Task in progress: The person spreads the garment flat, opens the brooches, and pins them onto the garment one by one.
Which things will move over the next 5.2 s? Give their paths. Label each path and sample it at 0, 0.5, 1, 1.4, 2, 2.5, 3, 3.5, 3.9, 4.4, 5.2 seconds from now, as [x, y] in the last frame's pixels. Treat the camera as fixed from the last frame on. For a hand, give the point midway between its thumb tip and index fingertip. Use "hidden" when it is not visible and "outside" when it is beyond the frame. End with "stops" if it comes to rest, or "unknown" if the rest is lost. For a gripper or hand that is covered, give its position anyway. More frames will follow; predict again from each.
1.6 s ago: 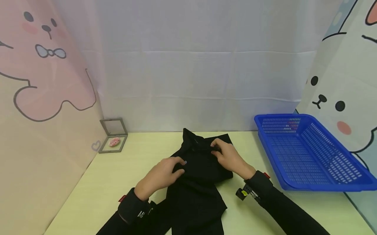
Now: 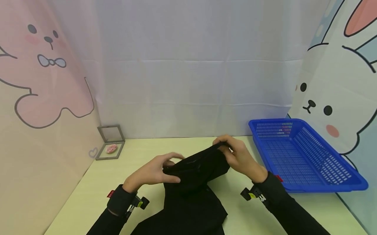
black button-up shirt: [192, 193] [189, 191] [179, 186] [169, 182] [157, 179] [174, 188] [177, 184] [191, 183] [190, 179] [184, 180] [179, 184]
left hand: [181, 169] [168, 158] [151, 146] [129, 139] [103, 139] [154, 150] [159, 150] [171, 164] [163, 178] [130, 172] [112, 178]
right hand: [216, 145] [217, 163] [221, 166] [226, 167] [231, 145] [216, 153] [201, 141] [235, 134] [229, 124] [227, 128] [213, 145]

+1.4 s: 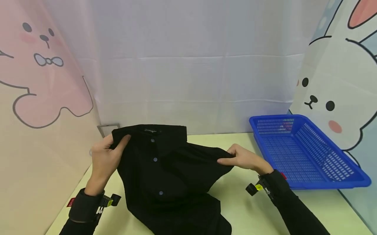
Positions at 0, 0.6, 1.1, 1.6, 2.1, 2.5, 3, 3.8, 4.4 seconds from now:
black button-up shirt: [168, 181] [156, 179] [174, 187] [176, 183] [190, 182] [189, 178] [184, 179] [179, 182] [179, 183]
left hand: [128, 138] [101, 139] [153, 149] [158, 149] [170, 163] [162, 177] [129, 171] [112, 177] [130, 213]
right hand: [226, 165] [230, 143] [215, 151] [200, 140] [234, 132] [228, 122] [227, 125] [213, 143] [200, 149]

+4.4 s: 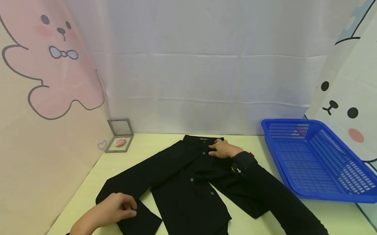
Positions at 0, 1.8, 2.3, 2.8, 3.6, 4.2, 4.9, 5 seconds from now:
left hand: [136, 211] [192, 234] [194, 232] [173, 231] [195, 221] [198, 226] [183, 223] [179, 221]
right hand: [208, 150] [218, 228] [211, 231] [227, 222] [221, 225] [250, 198] [230, 179] [230, 177]

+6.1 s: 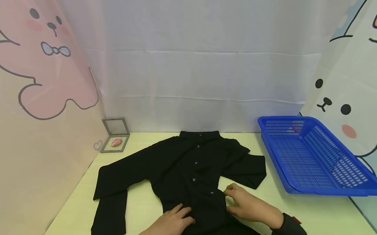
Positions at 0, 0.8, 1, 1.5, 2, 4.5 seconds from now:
left hand: [194, 233] [188, 233] [184, 234] outside [184, 225] [175, 230]
right hand: [221, 205] [223, 211] [229, 209] [235, 205] [235, 212] unknown

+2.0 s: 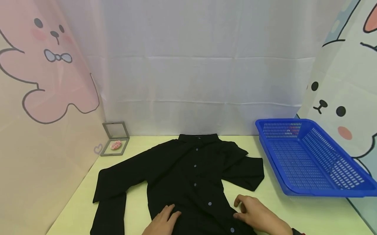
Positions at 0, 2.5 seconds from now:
left hand: [183, 227] [174, 232]

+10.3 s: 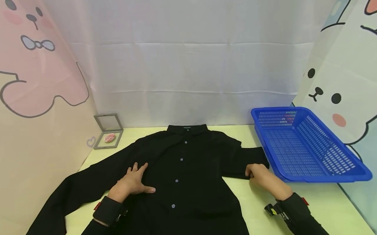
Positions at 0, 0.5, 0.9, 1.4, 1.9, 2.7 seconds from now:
right hand: [250, 177] [249, 171] [239, 151] [224, 157] [220, 188] [245, 167]

